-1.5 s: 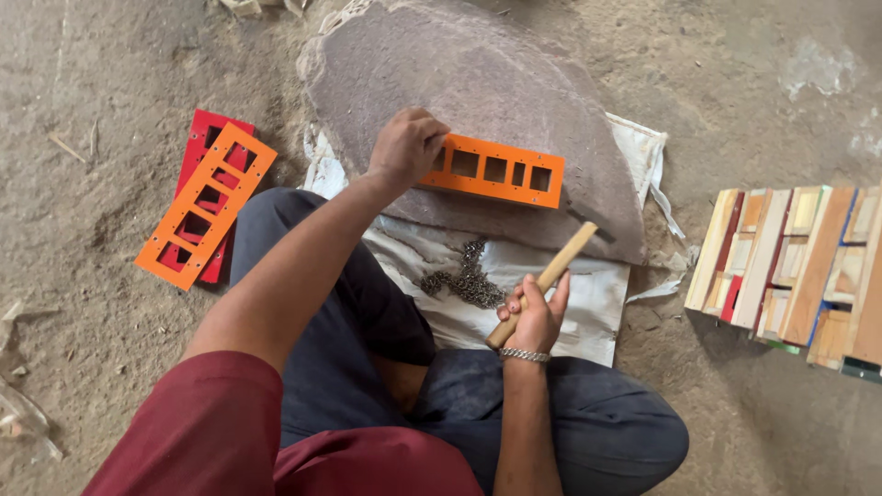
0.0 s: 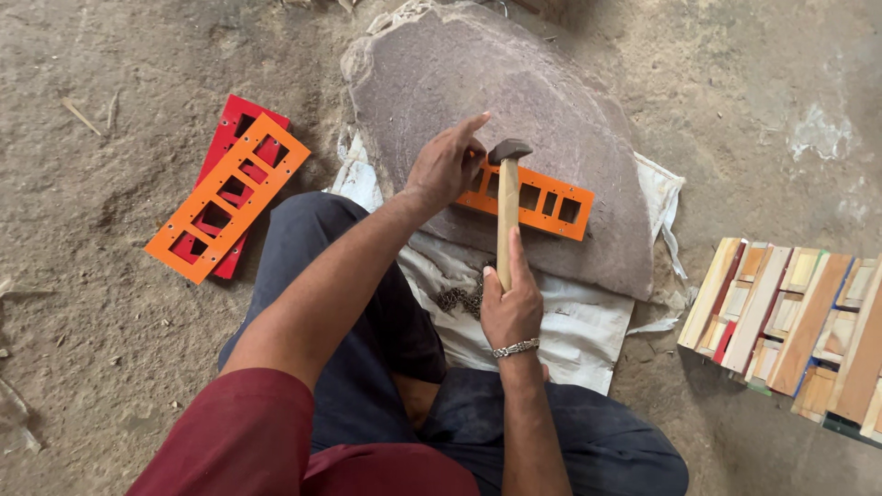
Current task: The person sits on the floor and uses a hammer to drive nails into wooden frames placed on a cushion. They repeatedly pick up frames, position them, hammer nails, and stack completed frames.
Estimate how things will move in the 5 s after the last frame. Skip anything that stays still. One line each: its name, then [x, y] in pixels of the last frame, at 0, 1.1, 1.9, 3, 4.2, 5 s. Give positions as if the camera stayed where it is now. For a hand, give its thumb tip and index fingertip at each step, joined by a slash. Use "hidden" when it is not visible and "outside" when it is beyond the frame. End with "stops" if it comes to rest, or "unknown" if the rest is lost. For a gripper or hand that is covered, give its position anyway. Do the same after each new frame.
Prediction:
hammer with wooden handle: [509, 209] [624, 188] [500, 212] [553, 293] stops
wooden frame with orange faceplate: [518, 197] [515, 193] [518, 195] [479, 215] outside hidden
left hand: [477, 157]/[485, 114] [464, 145]/[472, 108] [466, 149]/[470, 119] [466, 252]/[451, 208] [441, 212]/[444, 211] [468, 251]/[462, 260]
right hand: [489, 270]/[520, 229] [556, 275]/[608, 236] [496, 267]/[526, 237] [471, 298]/[515, 267] outside [707, 330]/[762, 313]

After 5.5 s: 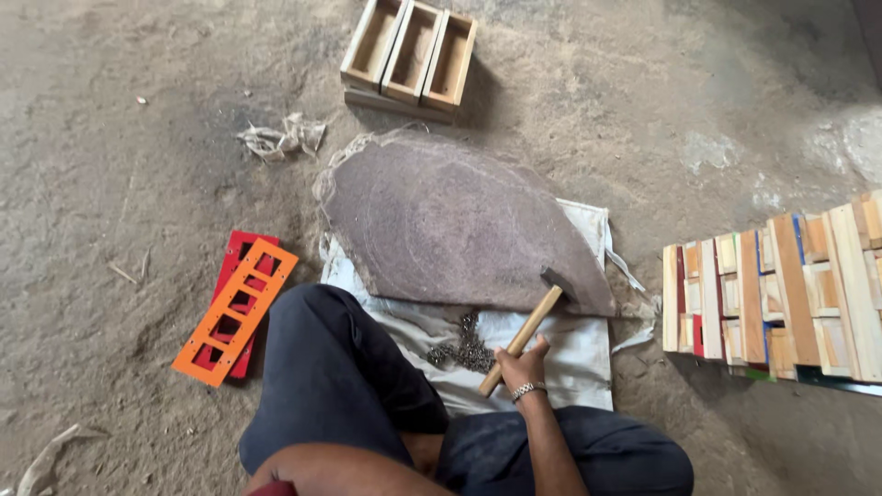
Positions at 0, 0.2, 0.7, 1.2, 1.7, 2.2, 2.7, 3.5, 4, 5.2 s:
hammer with wooden handle: [528, 331] [528, 329] [499, 316] [489, 320] [500, 316] [514, 319] [506, 324] [507, 322] [477, 340] [530, 299]
open wooden box frame: [451, 61] [451, 61] [451, 61] [453, 59] [431, 199] [426, 257] [416, 234] [417, 233] [434, 235] [445, 252]
left hand: outside outside [550, 433]/[579, 438] [454, 121]/[448, 106] [459, 264]/[447, 259] [432, 243]/[437, 231] [414, 252]/[436, 223] [417, 258]/[441, 221] [394, 258]/[384, 236] [317, 236]/[295, 210]
right hand: [497, 348]/[535, 332] [502, 344]/[526, 327] [477, 337]/[501, 323] [453, 346]/[463, 337] [474, 330]/[475, 325] [508, 315]/[494, 308] [483, 328]/[495, 317] [488, 342]/[523, 300] [465, 365]/[489, 312] [514, 304]/[537, 281]

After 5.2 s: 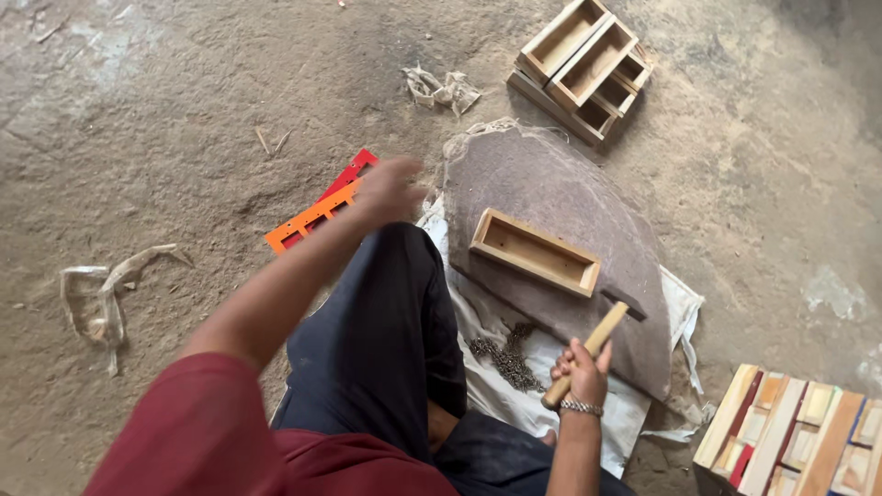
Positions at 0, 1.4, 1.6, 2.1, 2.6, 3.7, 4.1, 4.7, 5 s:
hammer with wooden handle: [594, 344] [579, 354] [579, 354] [579, 354] [579, 354] [583, 355] [571, 354] [582, 348] [581, 344]
open wooden box frame: [536, 254] [536, 254] [537, 265] [518, 261] [525, 258] stops
orange faceplate with cutouts: [320, 216] [539, 261] [533, 261] [517, 256] [526, 252] stops
left hand: [435, 190]/[426, 158] [513, 264]/[519, 219] [490, 254]/[470, 220] [456, 256]/[473, 186] [461, 236]/[485, 206] [477, 364]/[484, 345] [484, 363]/[482, 363] [542, 287]/[542, 281] [561, 251]/[567, 248]
right hand: [573, 341]/[602, 331] [578, 318]/[616, 313] [553, 292]/[604, 286] [543, 314]/[589, 266] [560, 309]/[587, 245] [534, 380]/[568, 368] [528, 372]/[563, 368] [542, 359]/[558, 356] [539, 357]/[555, 355]

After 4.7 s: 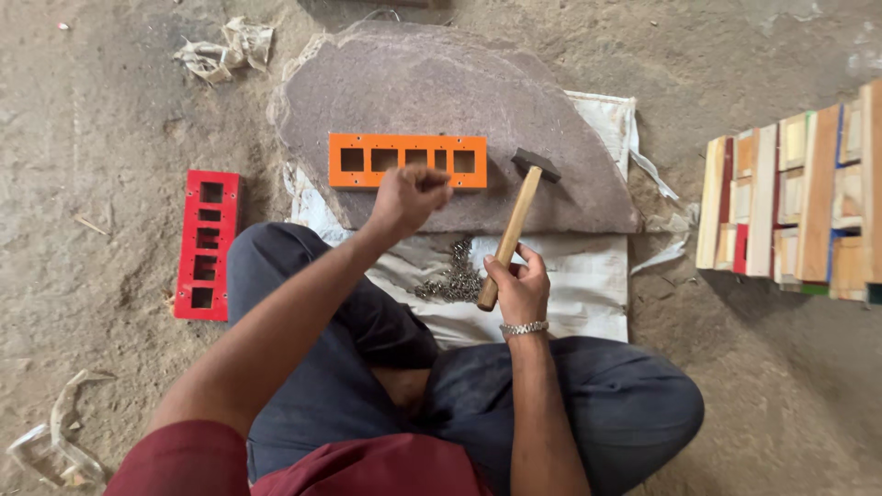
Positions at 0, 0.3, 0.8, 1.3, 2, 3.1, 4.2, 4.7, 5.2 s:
hammer with wooden handle: [514, 227] [510, 225] [512, 220] [509, 198] [489, 182] [488, 190] [510, 197] [532, 245] [528, 243]
left hand: [448, 190]/[447, 183] [448, 141]/[454, 132] [458, 147]/[459, 145] [463, 144]/[464, 145] [462, 145]/[461, 109] [460, 149]/[449, 102] [450, 141]/[450, 111] [371, 193]/[359, 109] [380, 200]/[375, 106]
right hand: [488, 259]/[507, 244] [481, 259]/[502, 246] [503, 243]/[498, 237] [492, 254]/[522, 222] [484, 244]/[509, 205] [486, 252]/[510, 214] [504, 257]/[531, 223] [525, 258]/[540, 238] [523, 254]/[534, 235]

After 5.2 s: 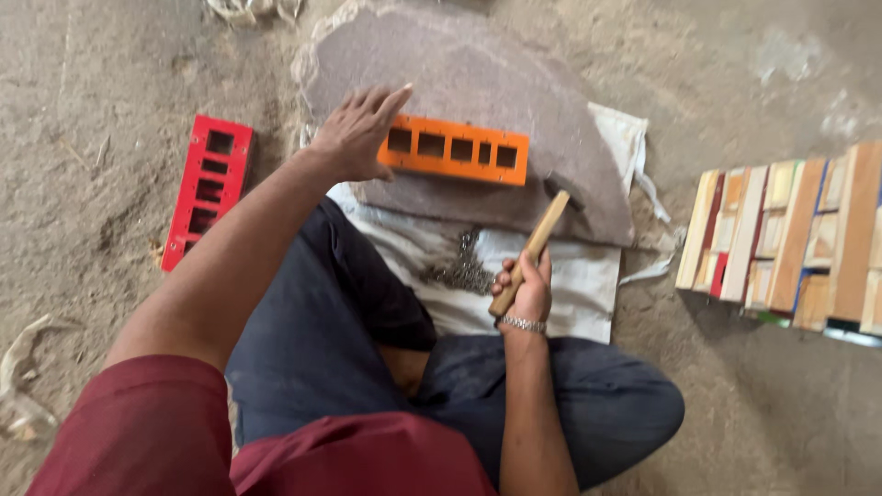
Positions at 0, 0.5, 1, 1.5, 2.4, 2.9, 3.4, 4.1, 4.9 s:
hammer with wooden handle: [536, 244] [534, 243] [533, 242] [535, 246] [535, 245] [532, 249] [542, 243] [451, 170] [452, 165]
left hand: [395, 180]/[410, 84] [456, 276]/[460, 273] [469, 255]/[470, 253] [404, 121]/[409, 127] [408, 116]/[407, 110] [402, 119]/[406, 112] [410, 120]/[415, 118] [414, 121]/[415, 91] [414, 124]/[403, 81]
right hand: [527, 254]/[537, 237] [526, 251]/[533, 233] [525, 249]/[530, 233] [525, 255]/[532, 238] [523, 256]/[530, 242] [523, 257]/[531, 240] [514, 266]/[552, 246] [448, 229]/[468, 183] [448, 227]/[468, 182]

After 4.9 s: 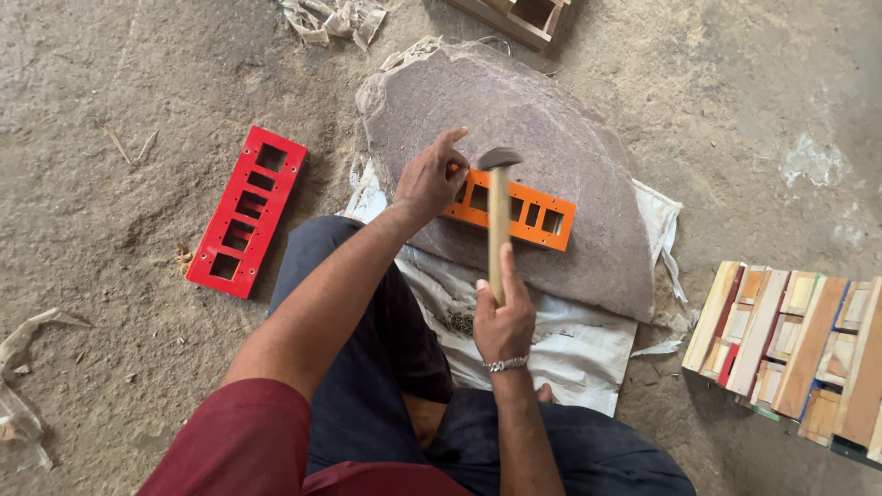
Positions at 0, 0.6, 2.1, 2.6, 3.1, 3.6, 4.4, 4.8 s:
hammer with wooden handle: [499, 223] [767, 342] [559, 307] [552, 306] [565, 258] [536, 276] [559, 283] [536, 269]
open wooden box frame: [499, 215] [498, 217] [487, 160] [478, 175] [463, 187] stops
orange faceplate with cutouts: [500, 205] [498, 204] [484, 153] [483, 168] [466, 176] [467, 176] [475, 217] [474, 212]
left hand: [464, 171]/[463, 130] [445, 162]/[452, 125] [465, 216]/[439, 146] [470, 198]/[523, 149] [485, 215]/[483, 152] [487, 219]/[486, 150] [472, 227]/[472, 183] [473, 228]/[477, 179]
right hand: [483, 282]/[512, 243] [675, 327]/[681, 322] [531, 335]/[569, 308] [520, 337]/[558, 310] [539, 327]/[576, 293] [505, 326]/[542, 300] [523, 342]/[567, 310] [509, 327]/[547, 292]

